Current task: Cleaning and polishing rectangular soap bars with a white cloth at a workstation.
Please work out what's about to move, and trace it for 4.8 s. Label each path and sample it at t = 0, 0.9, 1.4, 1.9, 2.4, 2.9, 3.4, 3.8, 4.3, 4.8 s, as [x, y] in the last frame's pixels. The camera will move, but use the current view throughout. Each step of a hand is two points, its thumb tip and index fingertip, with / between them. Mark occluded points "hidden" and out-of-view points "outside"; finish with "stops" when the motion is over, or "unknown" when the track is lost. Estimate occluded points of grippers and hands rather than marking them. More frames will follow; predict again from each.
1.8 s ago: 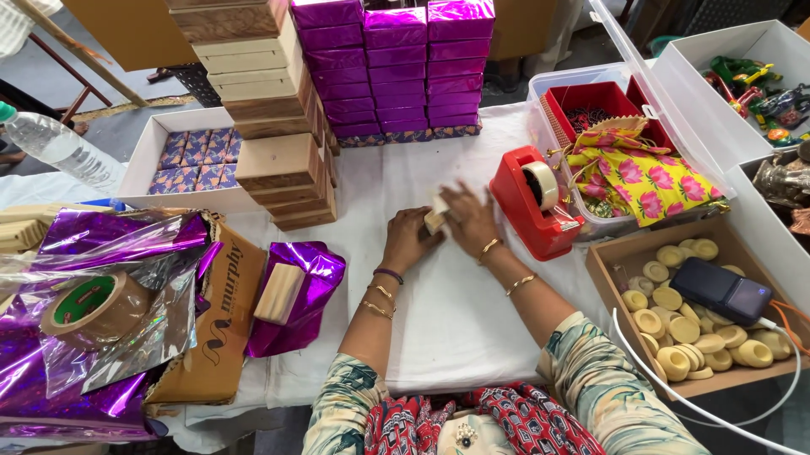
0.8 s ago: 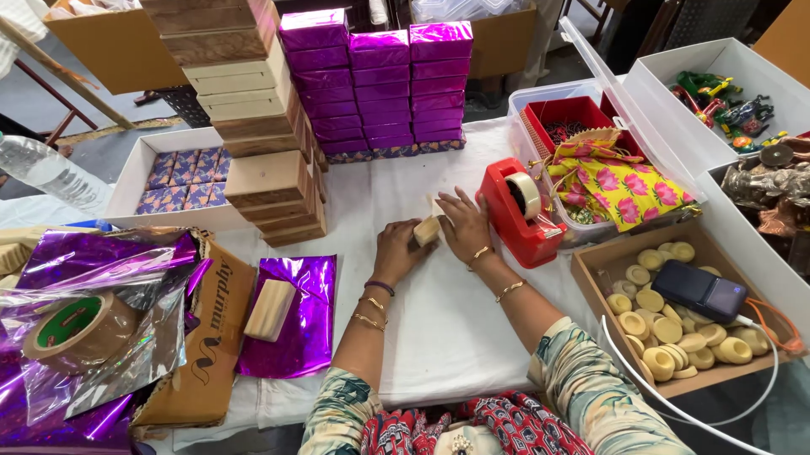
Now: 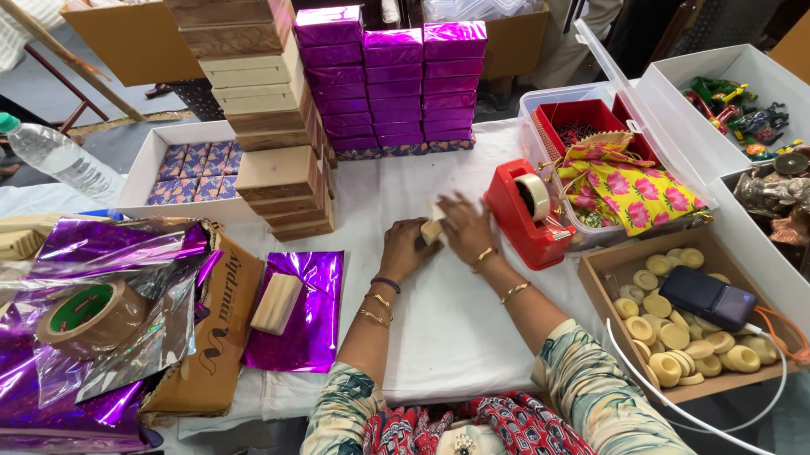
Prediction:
right hand: [439, 224]/[434, 204] [437, 229]/[429, 208] [439, 228]/[432, 207] [441, 227]/[434, 206] [435, 230]/[428, 210] [441, 224]/[436, 205] [447, 221]/[443, 201] [443, 221]/[440, 202] [452, 214]/[452, 201] [435, 231]/[432, 212]

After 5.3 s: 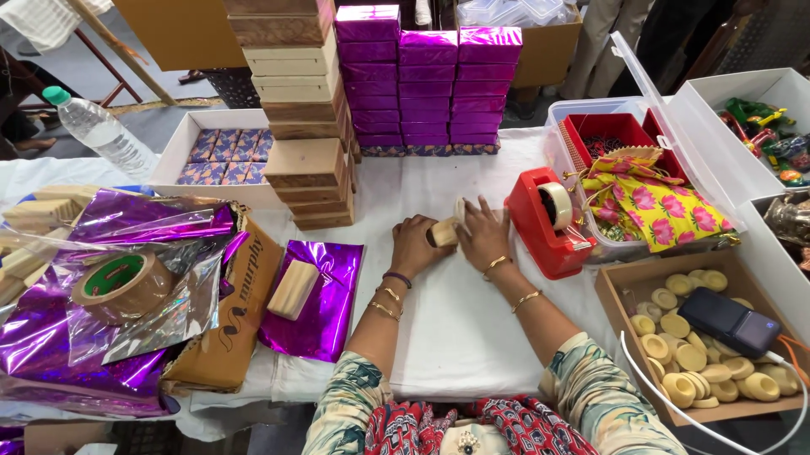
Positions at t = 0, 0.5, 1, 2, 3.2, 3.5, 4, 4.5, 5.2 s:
white cloth: [461, 212] [450, 217] [446, 220] [444, 223] [446, 222] [448, 219] [446, 224] [445, 226] [459, 219]
right hand: [453, 230]/[456, 212] [449, 233]/[453, 217] [447, 232]/[453, 215] [447, 235]/[446, 221] [444, 245]/[440, 230] [449, 235]/[450, 227] [447, 241]/[449, 224] [449, 234]/[451, 218] [457, 234]/[460, 225]

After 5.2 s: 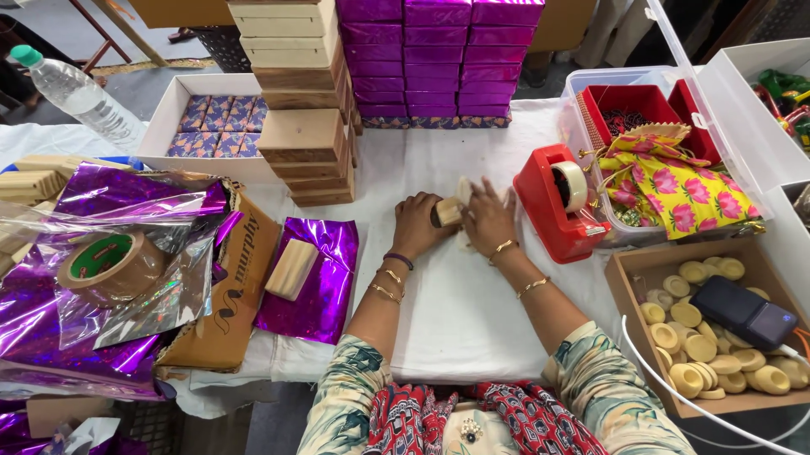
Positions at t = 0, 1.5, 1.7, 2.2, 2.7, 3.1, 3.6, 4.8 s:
white cloth: [464, 195] [447, 203] [463, 192] [464, 194] [455, 202] stops
left hand: [457, 229]/[441, 204] [452, 229]/[440, 202] [458, 228]/[443, 202] [457, 228]/[442, 202] [455, 229]/[441, 202] [453, 226]/[440, 201] [451, 226]/[439, 204] [462, 231]/[457, 211]
right hand: [462, 211]/[465, 201] [451, 219]/[447, 202] [462, 208]/[461, 192] [465, 212]/[462, 194] [459, 216]/[459, 204] [459, 217]/[459, 199] [454, 218]/[453, 195] [462, 207]/[469, 196]

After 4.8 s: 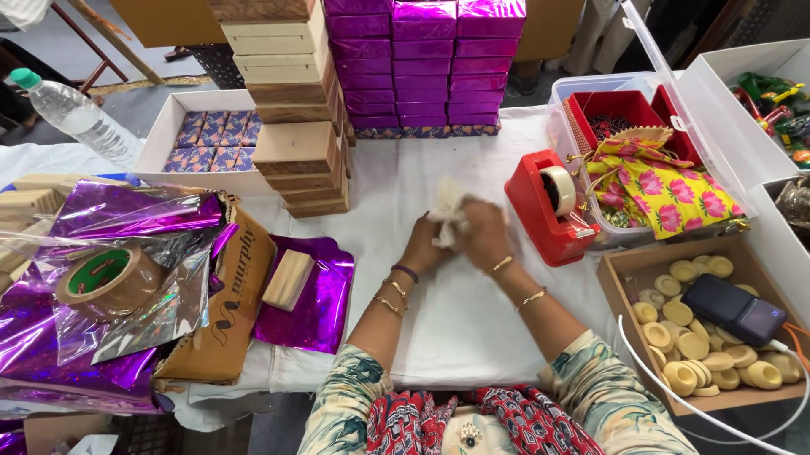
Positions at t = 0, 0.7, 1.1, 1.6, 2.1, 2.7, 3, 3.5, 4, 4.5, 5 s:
white cloth: [448, 212] [460, 215] [441, 221] [436, 221] [434, 221] [443, 222] [451, 219] [454, 218] [462, 212] [469, 203] [476, 195]
right hand: [457, 216]/[464, 204] [467, 209]/[468, 196] [446, 220]/[447, 203] [442, 222]/[443, 204] [442, 226]/[440, 207] [449, 218]/[448, 200] [456, 214]/[460, 197] [459, 215]/[459, 199] [467, 209]/[469, 192] [471, 206]/[473, 189] [474, 201]/[477, 188]

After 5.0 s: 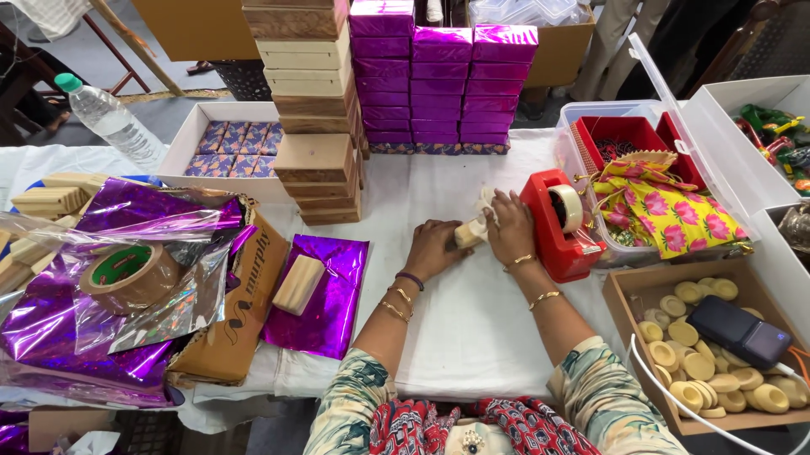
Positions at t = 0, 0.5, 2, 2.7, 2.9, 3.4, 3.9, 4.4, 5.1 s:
beige rectangular bar: [470, 234] [470, 234] hidden hidden [428, 208] [422, 214] [422, 214] [426, 216] [404, 214]
white cloth: [485, 209] [484, 210] [470, 219] [456, 226] [431, 247] [438, 245] [444, 247] [444, 256] [431, 262]
left hand: [472, 254]/[463, 226] [473, 254]/[465, 227] [465, 240]/[459, 218] [443, 214]/[452, 204] [418, 211]/[438, 204] [408, 208]/[419, 201] [413, 206]/[410, 195] [416, 208]/[410, 195] [397, 200]/[398, 197]
right hand: [483, 215]/[486, 203] [484, 216]/[486, 202] [477, 213]/[477, 209] [466, 225]/[459, 201] [446, 241]/[432, 219] [450, 235]/[443, 228] [446, 236]/[438, 229] [461, 227]/[440, 222] [446, 280]/[438, 257]

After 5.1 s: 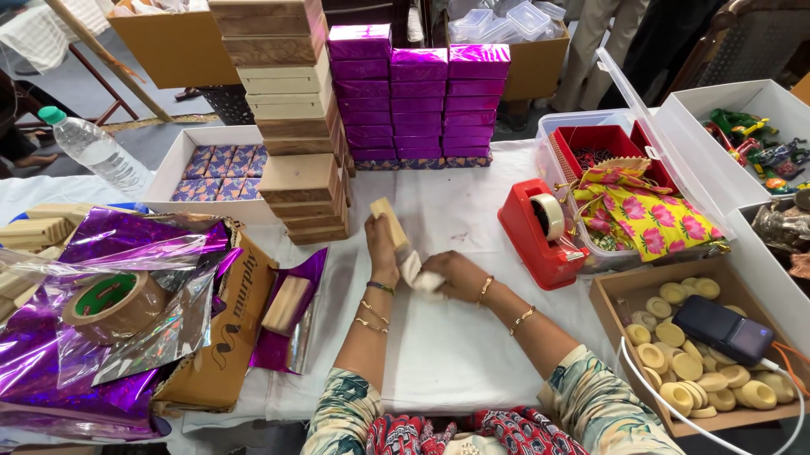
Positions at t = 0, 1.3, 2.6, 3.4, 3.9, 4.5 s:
beige rectangular bar: [391, 227] [434, 228] [444, 248] [421, 231] [455, 255] [414, 227]
white cloth: [420, 274] [437, 262] [456, 216] [432, 238] [458, 217] [425, 244]
left hand: [383, 214]/[384, 212] [422, 228]/[438, 219] [434, 227]/[443, 221] [414, 218]/[426, 213] [443, 227]/[457, 223] [406, 218]/[418, 217]
right hand: [435, 291]/[427, 269] [436, 259]/[424, 235] [453, 229]/[453, 218] [444, 252]/[438, 227] [460, 238]/[455, 220] [441, 260]/[426, 238]

